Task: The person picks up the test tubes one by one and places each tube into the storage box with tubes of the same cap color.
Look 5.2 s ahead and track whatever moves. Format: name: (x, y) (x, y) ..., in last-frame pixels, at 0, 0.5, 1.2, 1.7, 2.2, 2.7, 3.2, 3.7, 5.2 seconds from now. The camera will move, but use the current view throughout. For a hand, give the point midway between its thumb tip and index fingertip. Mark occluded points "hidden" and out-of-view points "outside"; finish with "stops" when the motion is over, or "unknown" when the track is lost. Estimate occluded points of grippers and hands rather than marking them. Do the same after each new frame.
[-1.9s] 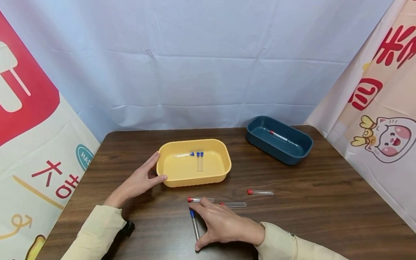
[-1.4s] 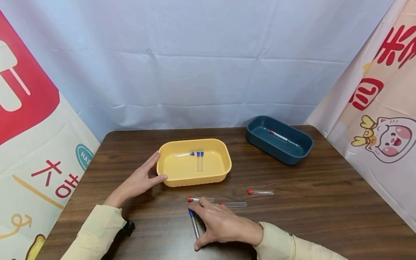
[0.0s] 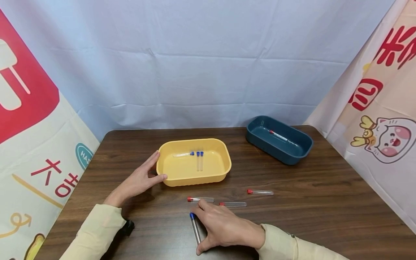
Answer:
blue-capped test tube: (196, 228) (192, 230) (192, 210) (197, 188) (204, 170) (209, 157) (210, 151) (208, 152) (208, 155)
right hand: (198, 233) (194, 233) (193, 212) (199, 190) (206, 172) (211, 159) (213, 152) (211, 152) (212, 156)

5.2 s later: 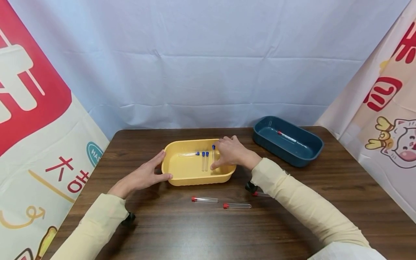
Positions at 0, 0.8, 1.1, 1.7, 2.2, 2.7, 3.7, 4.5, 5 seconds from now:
right hand: (217, 157) (217, 160) (218, 154) (236, 144) (260, 140) (281, 138) (320, 143) (322, 147) (320, 148)

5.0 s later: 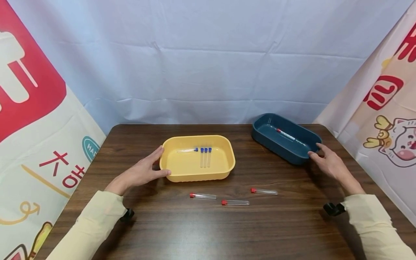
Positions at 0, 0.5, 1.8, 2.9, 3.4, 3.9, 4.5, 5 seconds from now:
dark teal storage box: (287, 139) (285, 141) (274, 152) (273, 155) stops
right hand: (319, 147) (317, 149) (311, 152) (305, 158) stops

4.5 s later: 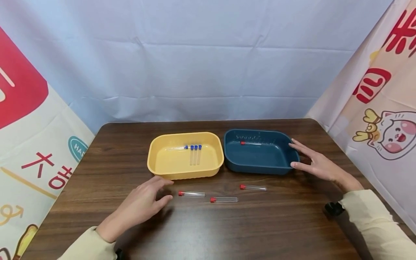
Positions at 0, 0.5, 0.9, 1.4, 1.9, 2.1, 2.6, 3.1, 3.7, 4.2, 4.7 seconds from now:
red-capped test tube: (192, 194) (192, 194) (192, 194) (192, 196) (191, 198) (188, 200) (187, 201) (186, 201) (187, 201) (186, 201) (193, 200)
left hand: (178, 190) (191, 190) (196, 191) (195, 197) (196, 201) (198, 199) (195, 194) (196, 196) (195, 201) (195, 202) (201, 201)

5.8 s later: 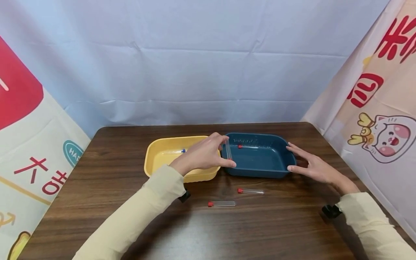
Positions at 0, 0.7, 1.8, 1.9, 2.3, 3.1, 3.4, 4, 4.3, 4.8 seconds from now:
red-capped test tube: (229, 152) (239, 148) (235, 153) stops
left hand: (237, 152) (247, 148) (245, 146) (245, 145) (243, 141) (232, 137) (229, 141) (227, 159) (227, 169) (226, 190)

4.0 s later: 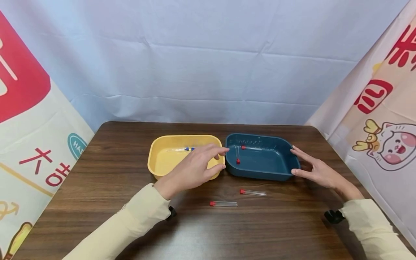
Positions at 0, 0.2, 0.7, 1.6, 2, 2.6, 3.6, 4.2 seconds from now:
left hand: (232, 159) (231, 170) (230, 190) (229, 197) (230, 199) (229, 204) (226, 208) (226, 208)

